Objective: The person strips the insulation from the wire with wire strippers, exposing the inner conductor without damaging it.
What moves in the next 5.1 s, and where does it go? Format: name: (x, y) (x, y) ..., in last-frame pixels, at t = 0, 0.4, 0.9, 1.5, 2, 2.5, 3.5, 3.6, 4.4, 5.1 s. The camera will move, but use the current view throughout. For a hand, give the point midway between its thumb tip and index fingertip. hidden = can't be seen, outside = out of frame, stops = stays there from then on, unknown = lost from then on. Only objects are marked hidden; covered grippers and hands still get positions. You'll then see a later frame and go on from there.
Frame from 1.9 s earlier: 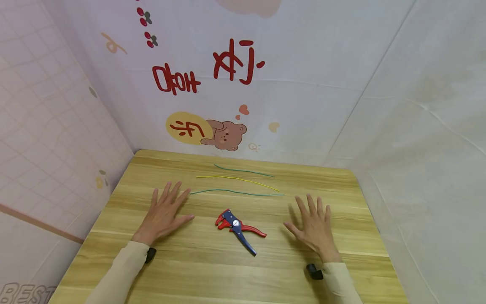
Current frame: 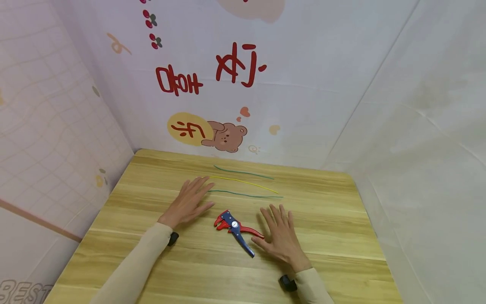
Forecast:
red and blue wire stripper: (235, 227) (235, 227) (235, 227) (235, 227) (234, 227) (234, 226) (239, 234) (239, 234) (245, 230) (259, 223)
left hand: (212, 195) (217, 195) (224, 195) (227, 194) (227, 197) (224, 198) stops
right hand: (257, 226) (250, 230) (242, 235) (239, 238) (239, 239) (240, 240) (244, 245) (244, 246) (247, 243) (255, 235)

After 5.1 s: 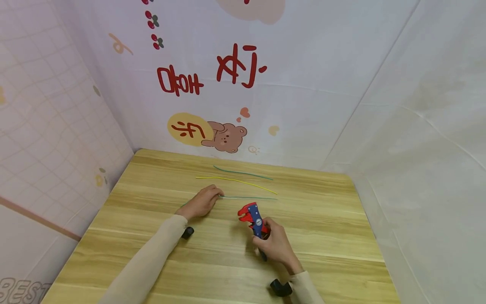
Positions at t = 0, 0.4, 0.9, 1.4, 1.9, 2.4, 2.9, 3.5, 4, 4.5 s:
red and blue wire stripper: (258, 223) (269, 216) (277, 213) (279, 211) (282, 210) (283, 208) (283, 207) (282, 205) (282, 207) (283, 210)
long green wire: (229, 198) (228, 196) (226, 194) (222, 193) (219, 193) (215, 189) (217, 189) (215, 190) (215, 193) (215, 196)
left hand: (220, 197) (219, 196) (218, 195) (218, 197) (214, 197) (209, 193) (209, 192) (210, 195) (211, 199) (216, 200)
right hand: (255, 235) (260, 226) (264, 222) (266, 220) (269, 218) (271, 215) (271, 213) (273, 207) (271, 210) (271, 216)

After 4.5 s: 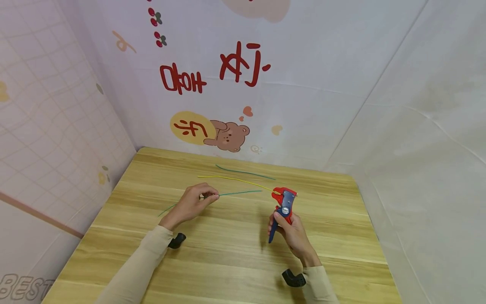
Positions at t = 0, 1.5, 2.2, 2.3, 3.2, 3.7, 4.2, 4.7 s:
red and blue wire stripper: (286, 210) (279, 215) (276, 213) (275, 213) stops
right hand: (273, 216) (268, 223) (264, 222) (263, 222) (260, 222) stops

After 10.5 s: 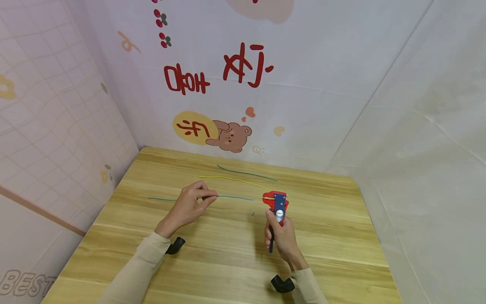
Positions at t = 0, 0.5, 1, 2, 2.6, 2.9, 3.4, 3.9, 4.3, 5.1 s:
red and blue wire stripper: (280, 213) (283, 214) (286, 214) (287, 215) stops
long green wire: (207, 196) (208, 197) (208, 200) (209, 208) (209, 213) (209, 214) (207, 217) stops
left hand: (216, 200) (216, 202) (217, 205) (217, 212) (218, 217) (218, 220) (216, 222) stops

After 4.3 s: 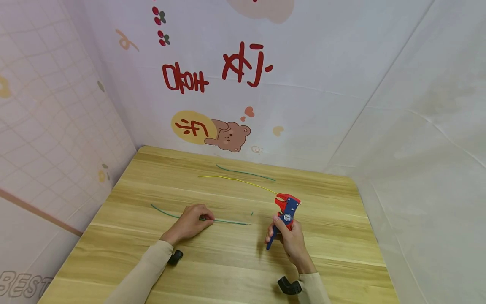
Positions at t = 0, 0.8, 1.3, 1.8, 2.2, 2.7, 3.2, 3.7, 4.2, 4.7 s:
red and blue wire stripper: (287, 218) (288, 218) (289, 219) (289, 222) (290, 223) (293, 225) (295, 227) (297, 228) stops
left hand: (212, 224) (214, 223) (217, 216) (218, 211) (221, 208) (227, 203) (234, 196) (241, 192) (249, 188) (255, 185)
right hand: (274, 222) (274, 223) (275, 225) (276, 228) (276, 228) (280, 230) (281, 232) (284, 234) stops

